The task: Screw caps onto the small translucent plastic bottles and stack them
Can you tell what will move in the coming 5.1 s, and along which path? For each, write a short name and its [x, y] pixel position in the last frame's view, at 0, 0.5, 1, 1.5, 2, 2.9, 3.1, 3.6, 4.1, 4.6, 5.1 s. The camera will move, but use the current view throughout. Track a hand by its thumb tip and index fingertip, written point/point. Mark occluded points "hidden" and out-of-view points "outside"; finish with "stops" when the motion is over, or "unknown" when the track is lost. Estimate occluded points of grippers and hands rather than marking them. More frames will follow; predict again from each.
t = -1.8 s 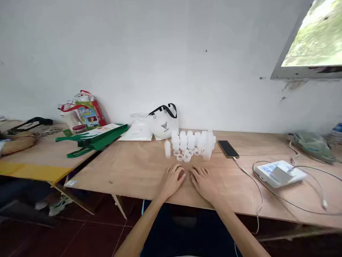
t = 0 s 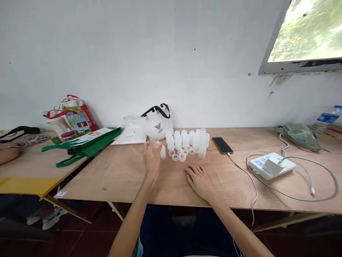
clear silicone bottle nipple: [157, 145] [168, 169] [168, 169] [168, 172] [169, 174] [169, 177] stops
translucent screw ring: [182, 156] [182, 156] [182, 156] [182, 156] [182, 156] [183, 162] [187, 164] [185, 165] [183, 178] stops
translucent screw ring: [182, 158] [182, 158] [182, 158] [182, 158] [182, 158] [183, 165] [186, 167] [182, 169] stops
left hand: [161, 145]/[159, 140] [171, 170]/[172, 166] [172, 170]/[172, 168] [173, 174]/[173, 171] [174, 177]/[174, 176] [166, 172]/[171, 170] stops
right hand: [188, 175]/[185, 171] [189, 175]/[185, 171] [189, 175]/[185, 171] [189, 175]/[185, 171] [189, 175]/[185, 172] [187, 166]/[186, 165] [189, 169]/[188, 168] [186, 170]/[186, 171] [184, 183]/[184, 181] [202, 141]/[209, 127] [203, 141]/[205, 130]

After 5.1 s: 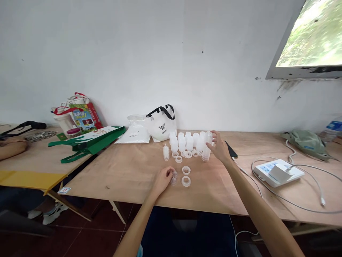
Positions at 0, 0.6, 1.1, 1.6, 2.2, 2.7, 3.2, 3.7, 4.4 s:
clear dome cap: [210, 135] [212, 133] [217, 137] [206, 168] [208, 179] [207, 179] [208, 178] [208, 179] [210, 176]
clear dome cap: [209, 138] [211, 136] [215, 140] [205, 170] stops
small translucent plastic bottle: [174, 145] [174, 145] [174, 145] [174, 145] [174, 145] [179, 144] [183, 143] [205, 167] [198, 174]
left hand: [172, 172]/[175, 174] [172, 172]/[176, 173] [172, 172]/[175, 173] [172, 172]/[175, 173] [167, 164]/[170, 162] [184, 143]/[181, 138] [185, 143]/[183, 141] [204, 166]/[198, 164] [201, 179]/[199, 176]
right hand: [208, 143]/[211, 132] [210, 139]/[215, 128] [214, 145]/[221, 134] [206, 170]/[209, 166] [207, 181]/[208, 175] [209, 183]/[207, 174] [210, 182]/[207, 174] [210, 182]/[207, 173] [213, 181]/[209, 173]

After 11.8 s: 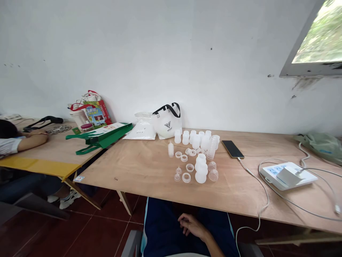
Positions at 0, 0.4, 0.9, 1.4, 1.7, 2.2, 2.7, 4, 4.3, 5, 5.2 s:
right hand: [177, 222]/[178, 223] [178, 217]/[178, 220] [183, 209]/[182, 210] [186, 203]/[185, 210] [181, 207]/[177, 214] [181, 213]/[178, 215] [184, 204]/[183, 208] unknown

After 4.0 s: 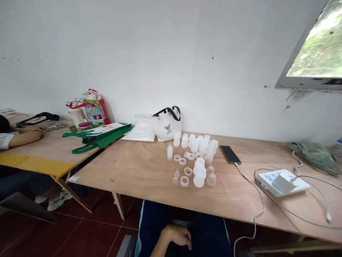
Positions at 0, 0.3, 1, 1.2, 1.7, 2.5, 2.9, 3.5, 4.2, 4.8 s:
clear silicone bottle nipple: [175, 180] [175, 180] [176, 181] [176, 181] [177, 179] [170, 167] [173, 172] [179, 177] [180, 176] [183, 178]
left hand: [196, 247]/[191, 249] [204, 224]/[202, 235] [175, 184]/[181, 180] [174, 183]/[181, 178] [177, 181]/[180, 178] [173, 167]/[174, 164] [174, 174]/[174, 172] [183, 181]/[181, 178] [183, 175]/[180, 174] [185, 175]/[183, 179]

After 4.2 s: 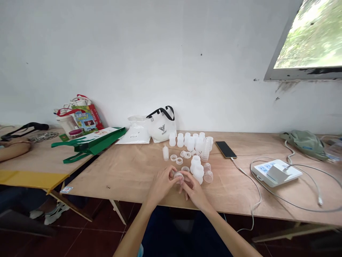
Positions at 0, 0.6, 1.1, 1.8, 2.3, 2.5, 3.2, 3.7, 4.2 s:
clear silicone bottle nipple: [178, 176] [181, 178] [181, 178] [180, 182] [178, 185] [180, 186] [182, 181] stops
translucent screw ring: [179, 177] [182, 178] [182, 178] [181, 182] [179, 185] [180, 186] [182, 181] stops
left hand: [179, 176]/[177, 174] [182, 175]/[180, 180] [183, 175]/[182, 179] [182, 177]/[182, 181] [180, 179]/[180, 185] [179, 180]/[181, 185] [183, 177]/[185, 182] [182, 178]/[187, 179] [182, 176]/[188, 179]
right hand: [180, 179]/[177, 173] [182, 177]/[181, 176] [182, 177]/[182, 178] [181, 178]/[183, 183] [179, 181]/[183, 189] [180, 181]/[184, 189] [181, 178]/[184, 187] [182, 177]/[186, 185] [182, 177]/[186, 185]

